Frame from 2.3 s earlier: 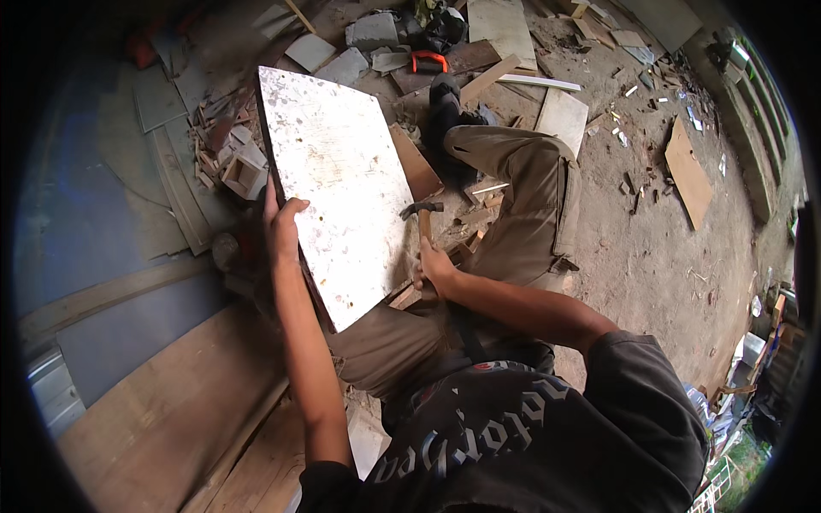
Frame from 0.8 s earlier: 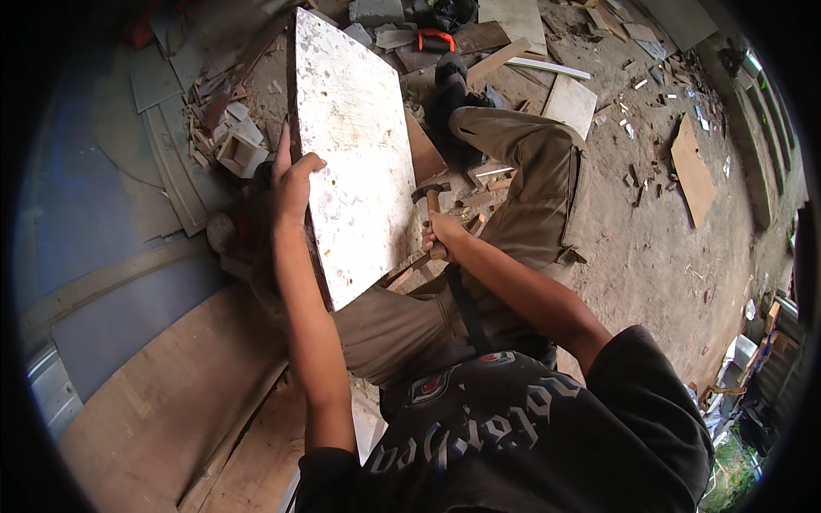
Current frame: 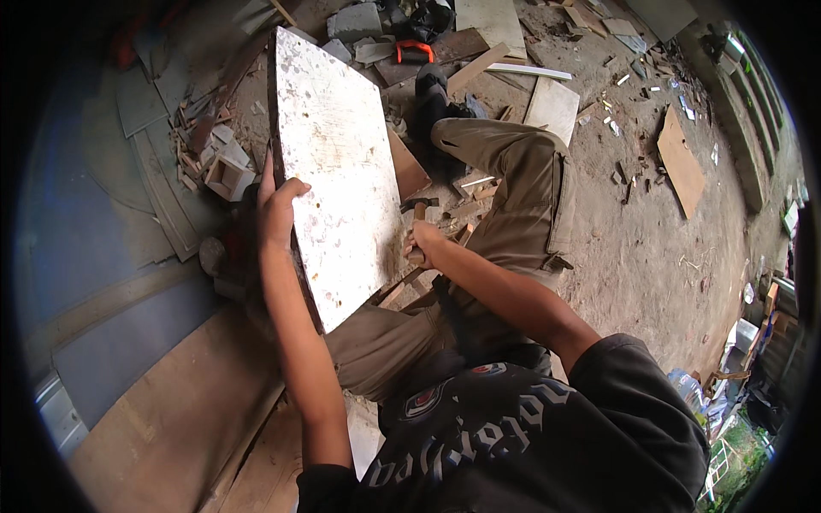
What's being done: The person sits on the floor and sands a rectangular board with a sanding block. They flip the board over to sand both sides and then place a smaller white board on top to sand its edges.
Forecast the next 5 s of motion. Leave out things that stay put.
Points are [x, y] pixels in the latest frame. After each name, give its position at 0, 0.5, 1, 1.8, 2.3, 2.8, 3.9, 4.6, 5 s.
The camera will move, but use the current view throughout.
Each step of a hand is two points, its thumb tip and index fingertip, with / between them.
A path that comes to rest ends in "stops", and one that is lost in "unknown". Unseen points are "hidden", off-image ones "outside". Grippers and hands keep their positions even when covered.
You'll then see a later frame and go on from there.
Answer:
stained white rectangular board: [336, 177] [311, 191] [307, 195] [313, 191] [310, 196] [308, 194] [354, 203] [332, 176] [324, 175]
claw hammer with wooden handle: [418, 223] [381, 248] [376, 188] [373, 154] [366, 168] [364, 201] [497, 96] [471, 100] [455, 102]
left hand: [301, 183]/[282, 145] [274, 203]/[261, 163] [272, 208]/[260, 168] [283, 204]/[260, 169] [278, 205]/[255, 169] [272, 210]/[256, 172] [299, 243]/[287, 259] [334, 159]/[315, 148] [337, 171]/[318, 157]
right hand: [413, 222]/[410, 231] [379, 251]/[378, 269] [372, 194]/[368, 214] [369, 170]/[370, 186] [361, 176]/[363, 190] [364, 217]/[366, 238] [485, 107]/[490, 103] [416, 87]/[421, 80] [324, 120]/[324, 112]

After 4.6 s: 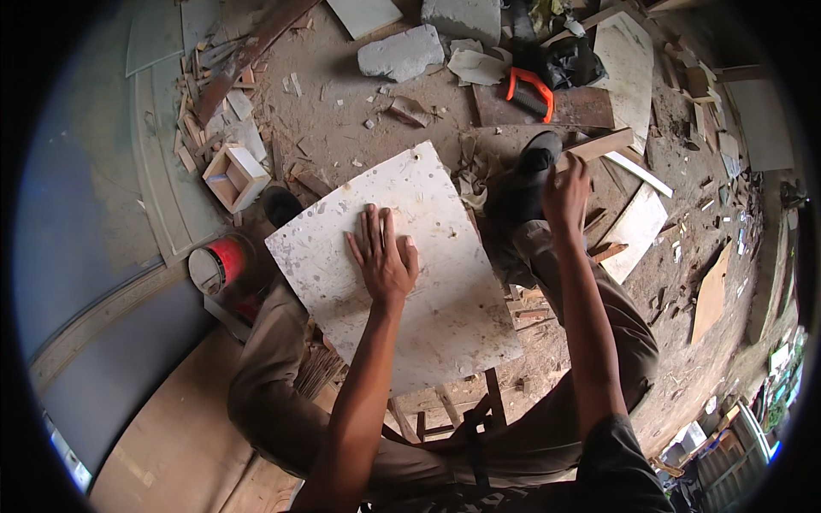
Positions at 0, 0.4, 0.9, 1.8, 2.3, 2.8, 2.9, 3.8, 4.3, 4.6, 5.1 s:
stained white rectangular board: [398, 267] [388, 257] [392, 277] [421, 269] [417, 268] [421, 266] [415, 269] [427, 262] [418, 262] stops
claw hammer with wooden handle: [597, 212] [576, 200] stops
brown piece of sandpaper: [409, 112] [398, 110] [515, 169] [470, 311] [329, 234] [355, 214] [370, 248] [408, 161] [414, 230] [393, 171] [396, 156]
left hand: [407, 238]/[385, 209] [406, 253]/[385, 223] [411, 241]/[386, 212] [369, 292]/[336, 282] [366, 296]/[338, 281] [368, 296]/[339, 282] [366, 297]/[338, 282] [368, 296]/[344, 280] [364, 302]/[340, 287] stops
right hand: [550, 166]/[560, 158] [404, 129]/[406, 114] [512, 151]/[512, 153] [463, 310]/[471, 285] [359, 260]/[341, 233] [361, 244]/[360, 208] [377, 274]/[376, 237] [382, 200]/[402, 160] [393, 258]/[403, 220] [398, 293]/[408, 254] [361, 187]/[379, 141]

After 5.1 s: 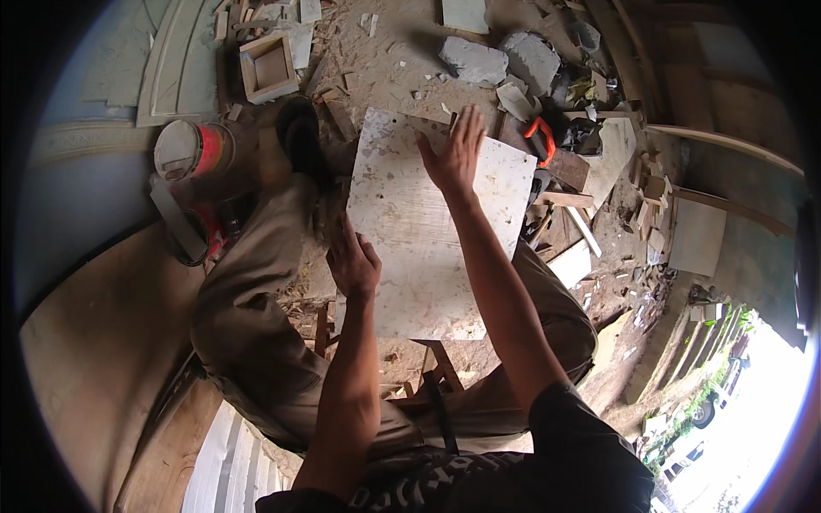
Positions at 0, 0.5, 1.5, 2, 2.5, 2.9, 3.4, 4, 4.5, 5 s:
brown piece of sandpaper: [462, 130] [424, 273] [490, 162] [507, 152] [514, 183] [416, 176] [370, 143] [371, 117] [392, 179] [386, 108]
right hand: [429, 136]/[471, 112] [402, 283]/[421, 257] [461, 177]/[489, 157] [473, 159]/[499, 142] [489, 180]/[521, 170] [402, 200]/[421, 163] [330, 169]/[351, 128] [349, 159]/[374, 127] [389, 194]/[390, 170] [375, 130]/[372, 110]

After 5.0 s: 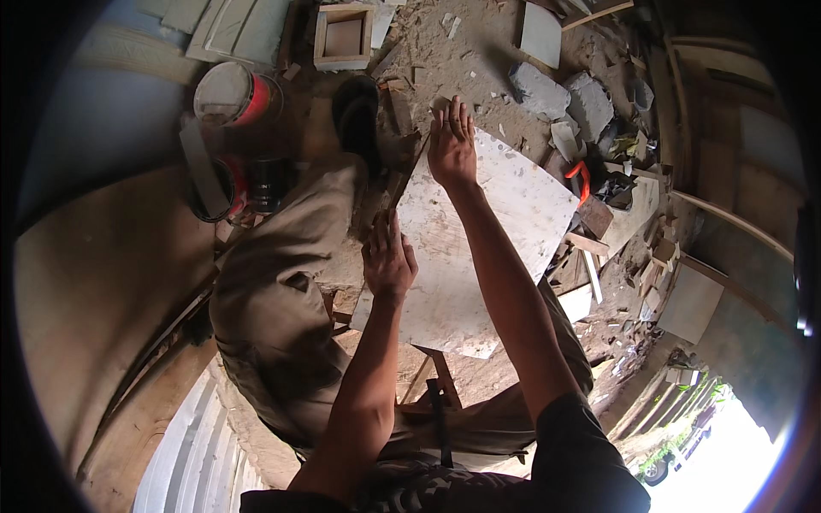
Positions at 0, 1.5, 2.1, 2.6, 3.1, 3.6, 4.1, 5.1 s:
stained white rectangular board: [467, 239] [466, 242] [454, 241] [452, 235] stops
brown piece of sandpaper: [449, 115] [417, 241] [489, 309] [486, 325] [476, 328] [482, 330] [502, 314] [447, 265]
left hand: [401, 238]/[388, 209] [391, 236]/[380, 210] [414, 243]/[374, 199] [408, 261]/[364, 189] [401, 266]/[365, 192] [398, 261]/[366, 192] unknown
right hand: [436, 136]/[438, 114] [416, 258]/[421, 231] [464, 314]/[481, 297] [470, 316]/[493, 311] [468, 313]/[490, 326] [468, 319]/[492, 329] [490, 308]/[507, 308] [440, 267]/[454, 246]

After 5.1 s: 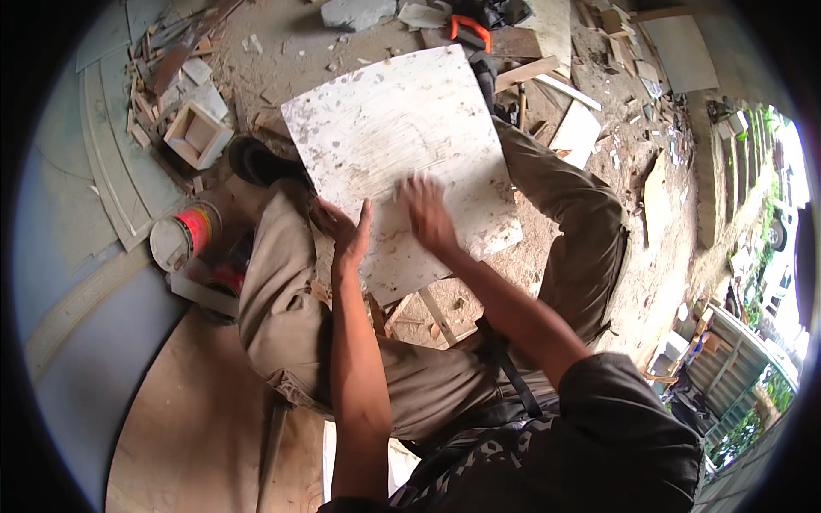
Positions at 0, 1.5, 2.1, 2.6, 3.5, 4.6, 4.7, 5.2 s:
stained white rectangular board: [400, 169] [406, 170] [410, 164] [410, 163] [418, 152] [410, 150] stops
brown piece of sandpaper: [416, 190] [374, 189] [383, 277] [381, 276] [354, 123] [432, 237] [414, 191] [413, 118]
left hand: [372, 204]/[315, 199] [354, 197]/[324, 195] [344, 196]/[322, 192] [314, 170]/[318, 168] [335, 225]/[347, 230] [338, 235]/[352, 240] [336, 231]/[350, 237] [342, 238]/[355, 245]
right hand: [413, 196]/[406, 170] [385, 214]/[371, 192] [384, 288]/[370, 288] [394, 276]/[371, 274] [360, 144]/[339, 128] [430, 254]/[417, 230] [413, 208]/[404, 182] [417, 126]/[408, 102]

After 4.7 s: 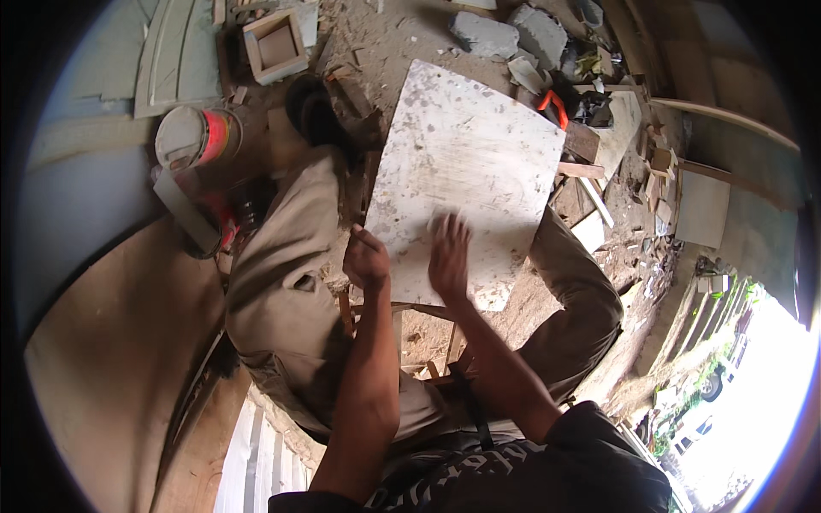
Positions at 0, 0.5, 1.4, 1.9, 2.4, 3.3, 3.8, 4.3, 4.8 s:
brown piece of sandpaper: [448, 226] [482, 163] [432, 135] [441, 155] [510, 203] [435, 246] [422, 153] [406, 139] [414, 249]
right hand: [438, 240]/[443, 213] [482, 172]/[485, 147] [427, 151]/[430, 125] [429, 166]/[439, 143] [488, 211]/[497, 192] [422, 256]/[425, 232] [420, 179]/[414, 154] [406, 165]/[399, 141] [412, 265]/[404, 244]

